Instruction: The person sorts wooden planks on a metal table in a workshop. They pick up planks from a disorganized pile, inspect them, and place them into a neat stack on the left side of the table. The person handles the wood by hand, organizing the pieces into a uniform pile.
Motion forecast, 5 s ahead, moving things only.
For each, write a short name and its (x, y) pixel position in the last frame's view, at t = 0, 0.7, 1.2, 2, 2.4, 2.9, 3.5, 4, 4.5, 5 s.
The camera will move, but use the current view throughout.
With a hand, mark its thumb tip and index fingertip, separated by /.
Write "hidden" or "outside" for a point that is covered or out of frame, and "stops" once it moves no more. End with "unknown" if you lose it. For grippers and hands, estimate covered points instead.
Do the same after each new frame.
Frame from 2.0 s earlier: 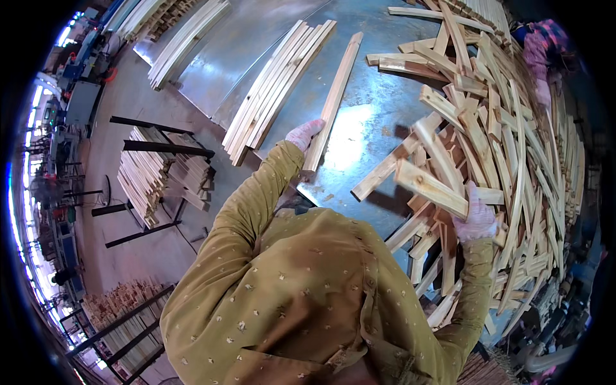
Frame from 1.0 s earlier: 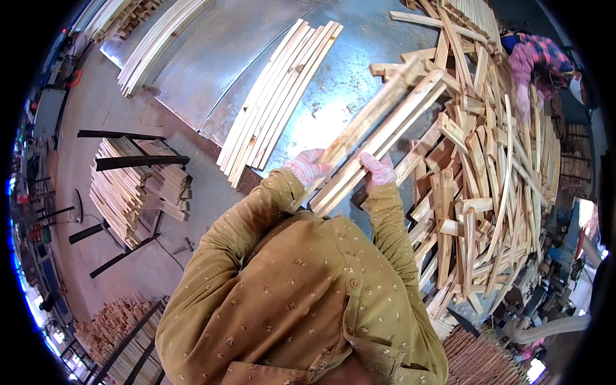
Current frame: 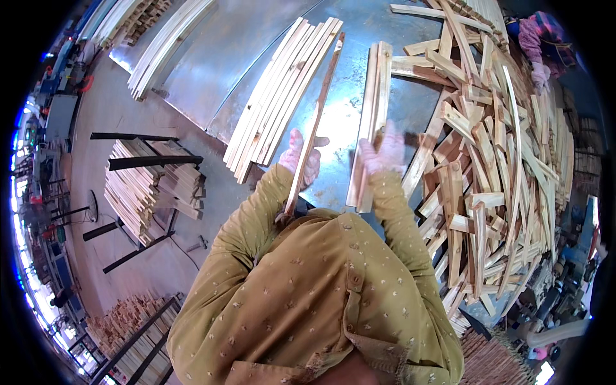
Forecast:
knotty wooden plank: (315, 123) (336, 121) (349, 118) hidden hidden hidden hidden hidden hidden hidden
small bunch of wooden planks: (372, 123) (369, 126) (367, 114) (414, 93) (379, 112) (330, 118) (290, 95) (290, 95) hidden hidden
long curved wooden plank: (517, 154) (517, 154) (517, 154) (517, 154) (517, 154) (523, 139) (333, 111) (333, 111) (295, 110) (289, 107)
left hand: (292, 132)/(326, 145) (314, 159)/(333, 166) (345, 175)/(351, 154) (370, 53)/(348, 44) (323, 109)/(344, 122) (316, 123)/(308, 122) (294, 127)/(271, 99) (312, 165)/(320, 156) (230, 128)/(215, 123) (244, 132)/(231, 116)
right hand: (362, 141)/(392, 123) (362, 167)/(389, 148) (357, 140)/(369, 127) (345, 163)/(367, 145) (491, 203)/(519, 204) (483, 198)/(485, 190) (315, 154)/(332, 147) (338, 129)/(326, 130) (284, 139)/(313, 125) (290, 126)/(314, 110)

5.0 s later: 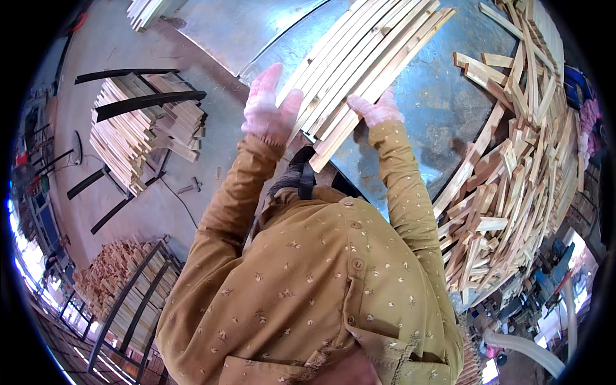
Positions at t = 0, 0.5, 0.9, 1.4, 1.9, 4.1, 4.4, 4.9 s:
long curved wooden plank: (377, 87) (381, 74) stops
curved wooden plank: hidden (426, 108) (420, 107) (186, 119) (273, 94) outside (94, 148) (132, 93)
curved pinkish wooden plank: hidden (436, 104) (429, 102) hidden hidden (378, 23) (119, 35) (165, 61)
left hand: (300, 94)/(284, 69) (370, 115)/(356, 79) (359, 88)/(350, 74) (202, 156)/(188, 127) (190, 125)/(162, 101) (231, 70)/(274, 47) (88, 141)/(97, 138) (126, 89)/(130, 95)
right hand: (351, 96)/(376, 81) (412, 140)/(424, 125) (402, 135)/(414, 117) (363, 93)/(382, 69) (365, 125)/(370, 83) (302, 102)/(307, 79) (138, 86)/(131, 63) (161, 124)/(174, 82)

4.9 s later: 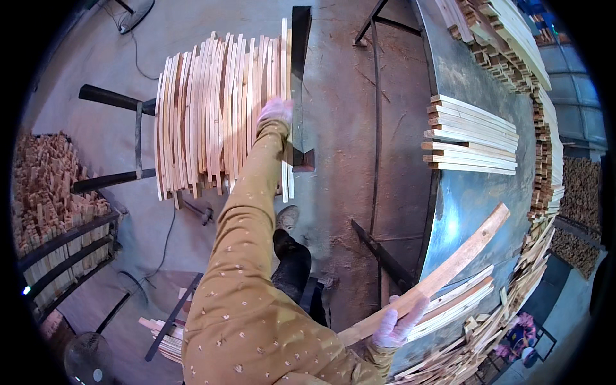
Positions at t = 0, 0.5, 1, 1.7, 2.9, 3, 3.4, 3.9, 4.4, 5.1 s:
bundle of aligned wooden planks: (457, 303) (457, 303) (457, 303) (457, 303) (457, 303) (457, 303) (456, 308) (448, 304) (535, 320) (479, 222)
curved pinkish wooden plank: (438, 277) (433, 324) outside outside hidden hidden hidden hidden hidden hidden
left hand: (292, 99)/(278, 101) (289, 246)/(289, 232) (416, 340)/(431, 326) (406, 335)/(419, 328) (422, 336)/(438, 324) (429, 320)/(441, 304) (425, 304)/(431, 283) (460, 286)/(467, 264) (535, 302)/(542, 278) (467, 209)/(469, 187)
right hand: (392, 314)/(427, 300) (380, 361)/(394, 343) outside outside outside outside/(408, 383) (433, 311)/(445, 310) (462, 292)/(469, 290) (527, 311)/(537, 313) (471, 224)/(473, 226)

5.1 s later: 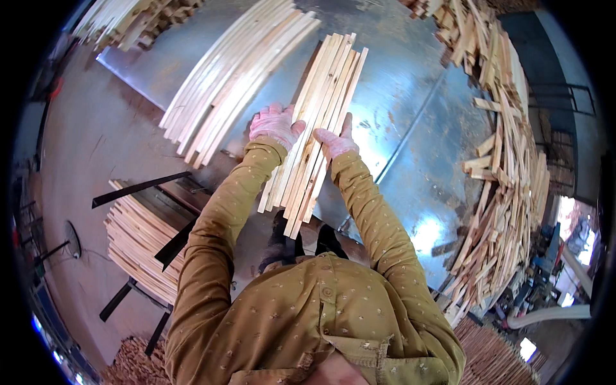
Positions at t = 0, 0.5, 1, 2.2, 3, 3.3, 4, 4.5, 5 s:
bundle of aligned wooden planks: (313, 130) (233, 75) stops
pale wooden plank: hidden hidden hidden hidden hidden hidden (490, 273) (469, 273) (439, 207)
tan wooden plank: hidden hidden hidden hidden hidden hidden (487, 297) (479, 284) (499, 269)
left hand: (302, 127)/(289, 105) (175, 184)/(152, 187) (244, 212)/(218, 193) (178, 318)/(166, 317) (219, 241)/(222, 235) (267, 261)/(264, 250) (478, 252)/(468, 255) (456, 298)/(447, 285) (415, 240)/(413, 228)
right hand: (320, 131)/(345, 115) (279, 115)/(303, 103) (287, 120)/(301, 111) (240, 76)/(251, 83) (316, 213)/(314, 202) (422, 258)/(439, 248) (467, 282)/(479, 274) (472, 285)/(482, 275) (522, 246)/(513, 232)

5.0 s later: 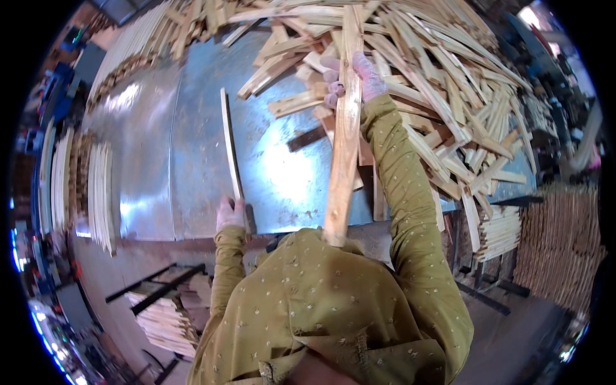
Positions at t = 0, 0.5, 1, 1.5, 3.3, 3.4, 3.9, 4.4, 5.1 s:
pale wooden plank: (232, 154) (212, 174) stops
tan wooden plank: (346, 125) (300, 119) (220, 102) (209, 140) hidden hidden hidden hidden hidden
knotty pale wooden plank: hidden hidden (363, 90) (297, 95) (234, 143) (231, 159) (204, 182) (190, 194) (218, 166)
curved plank with knotted end: hidden hidden (323, 101) (323, 101) (323, 101) (319, 111) (259, 129) (269, 107) (269, 107)
curved tan wooden plank: hidden hidden hidden hidden hidden hidden (290, 131) (284, 118) (284, 118)
left hand: (237, 201)/(229, 193) (300, 191)/(297, 171) (247, 173)/(256, 159) (223, 181)/(245, 178) (256, 194)/(235, 180) (245, 191)/(232, 179) (215, 204)/(212, 189) (197, 213)/(206, 209) (231, 190)/(233, 184)
right hand: (359, 54)/(327, 63) (302, 47)/(319, 46) (386, 131)/(394, 104) (305, 142)/(308, 131) (343, 115)/(344, 81) (322, 119)/(315, 87) (320, 139)/(313, 100) (243, 209)/(234, 179) (260, 205)/(258, 192)

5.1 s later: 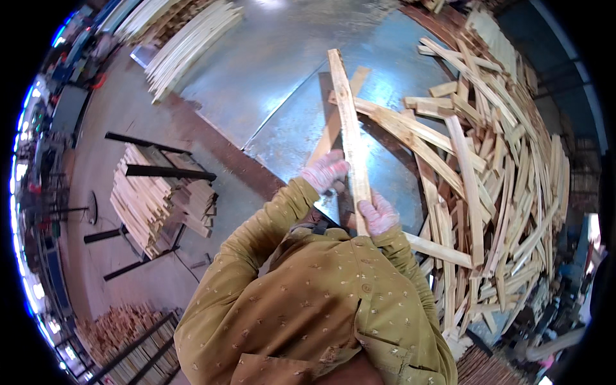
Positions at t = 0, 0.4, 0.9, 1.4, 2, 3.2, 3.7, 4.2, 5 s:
knotty pale wooden plank: (351, 137) (394, 141) (488, 299) (429, 379) (430, 358) hidden hidden hidden hidden
curved plank with knotted end: (409, 123) (409, 123) (409, 123) (409, 123) (409, 123) (409, 123) (409, 123) (409, 123) (390, 99)
curved tan wooden plank: (428, 154) (428, 154) (428, 154) hidden hidden (372, 93) (427, 89) (418, 24) (418, 24)
pinkish wooden plank: hidden hidden hidden hidden hidden hidden (398, 189) (357, 185) (317, 110)
left hand: (347, 167)/(344, 160) (391, 173)/(392, 164) (410, 223)/(414, 209) (443, 188)/(433, 166) (460, 187)/(442, 171) (359, 65)/(359, 61) (420, 114)/(416, 113) (394, 78)/(392, 72) (317, 174)/(296, 149)
right hand: (361, 203)/(361, 188) (365, 222)/(363, 214) (433, 316)/(435, 310) (414, 367)/(409, 367) (413, 351)/(412, 354) (397, 185)/(407, 164) (414, 194)/(425, 181) (377, 229)/(385, 213) (416, 143)/(420, 141)

